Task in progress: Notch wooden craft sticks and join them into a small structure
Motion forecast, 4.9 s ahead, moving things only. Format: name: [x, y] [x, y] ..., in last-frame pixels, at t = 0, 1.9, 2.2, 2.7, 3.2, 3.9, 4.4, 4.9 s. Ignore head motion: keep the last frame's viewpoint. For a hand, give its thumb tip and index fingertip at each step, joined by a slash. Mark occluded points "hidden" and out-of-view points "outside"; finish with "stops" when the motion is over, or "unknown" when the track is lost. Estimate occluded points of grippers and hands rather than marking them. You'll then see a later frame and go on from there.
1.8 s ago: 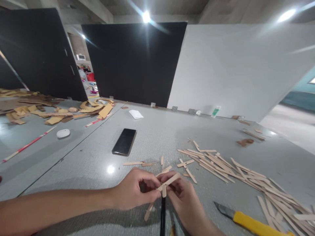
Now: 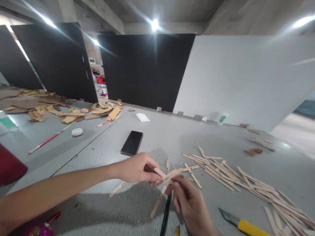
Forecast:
notched wooden craft stick: [161, 174] [156, 159] [155, 159] [155, 159] [157, 159] [173, 170] [182, 179] [187, 193]
cross of two joined craft sticks: [191, 171] [191, 171] [191, 171] [191, 171] [192, 176] [200, 158] [217, 182] [213, 208]
left hand: [163, 180]/[161, 185] [159, 163]/[155, 165] [158, 162]/[154, 165] [159, 162]/[155, 165] [159, 163]/[159, 160] [178, 173]/[176, 185] [187, 175]/[186, 195] [192, 193]/[190, 212]
right hand: [173, 180]/[168, 187] [203, 166]/[202, 159] [188, 170]/[186, 163] [191, 168]/[191, 165] [192, 177]/[190, 170] [206, 156]/[198, 166] [232, 173]/[212, 175] [213, 190]/[199, 188]

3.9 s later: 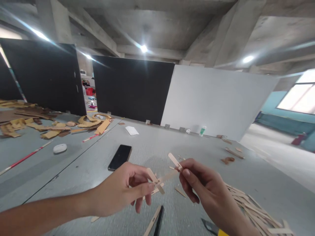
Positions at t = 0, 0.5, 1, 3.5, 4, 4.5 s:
notched wooden craft stick: [156, 181] [160, 188] [164, 200] [157, 194] [162, 195] [157, 191]
cross of two joined craft sticks: [176, 168] [186, 188] [181, 210] hidden hidden [175, 177]
left hand: [159, 183]/[158, 195] [163, 184]/[164, 203] [167, 199]/[167, 219] [161, 190]/[163, 194] [159, 190]/[162, 198] [160, 184]/[158, 193]
right hand: [180, 167]/[176, 175] [197, 179]/[184, 183] [182, 195]/[174, 195] unknown

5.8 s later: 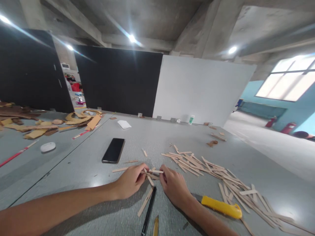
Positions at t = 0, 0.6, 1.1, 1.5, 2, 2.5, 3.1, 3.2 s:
notched wooden craft stick: [148, 177] [148, 170] [146, 165] [143, 149] [140, 135] [126, 157] [142, 143] [143, 143]
cross of two joined craft sticks: [158, 172] [160, 165] [160, 163] [157, 160] [171, 131] [160, 145] [159, 138] [156, 139]
left hand: [146, 174]/[149, 175] [145, 165]/[149, 163] [145, 166]/[151, 165] [148, 158]/[148, 152] [143, 142]/[142, 134] [139, 137]/[140, 150] [142, 145]/[144, 152] [142, 147]/[143, 157]
right hand: [157, 177]/[158, 171] [163, 170]/[160, 176] [165, 168]/[162, 159] [163, 168]/[159, 165] [181, 124]/[176, 133] [174, 133]/[167, 139] [161, 134]/[162, 143] [159, 135]/[161, 145]

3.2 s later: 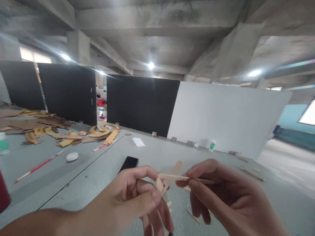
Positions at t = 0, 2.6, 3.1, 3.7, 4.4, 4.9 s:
notched wooden craft stick: [167, 180] [181, 198] [177, 196] [173, 195] [173, 202] [166, 197]
cross of two joined craft sticks: [181, 178] [169, 191] [168, 190] [167, 188] [168, 196] [169, 195]
left hand: [169, 187]/[166, 196] [172, 200]/[171, 206] [176, 206]/[172, 207] [176, 212]/[171, 225] [183, 228]/[174, 234] [182, 214]/outside

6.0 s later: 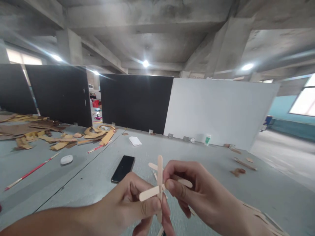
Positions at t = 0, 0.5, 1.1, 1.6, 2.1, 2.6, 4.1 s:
notched wooden craft stick: [160, 187] [159, 185] [131, 171] [148, 170] [151, 171] [152, 173] [149, 172]
cross of two joined craft sticks: [166, 184] [169, 179] [178, 162] [174, 167] [172, 171] [175, 174] [179, 175]
left hand: [167, 198]/[172, 234] [165, 197]/[172, 230] [147, 183]/[151, 201] [155, 171]/[151, 184] [154, 174]/[160, 173] [154, 172]/[159, 168] [155, 171]/[155, 179]
right hand: [161, 179]/[165, 190] [164, 181]/[171, 189] [171, 164]/[179, 171] [170, 168]/[174, 175] [168, 170]/[172, 179] [172, 172]/[177, 184] [174, 179]/[181, 189]

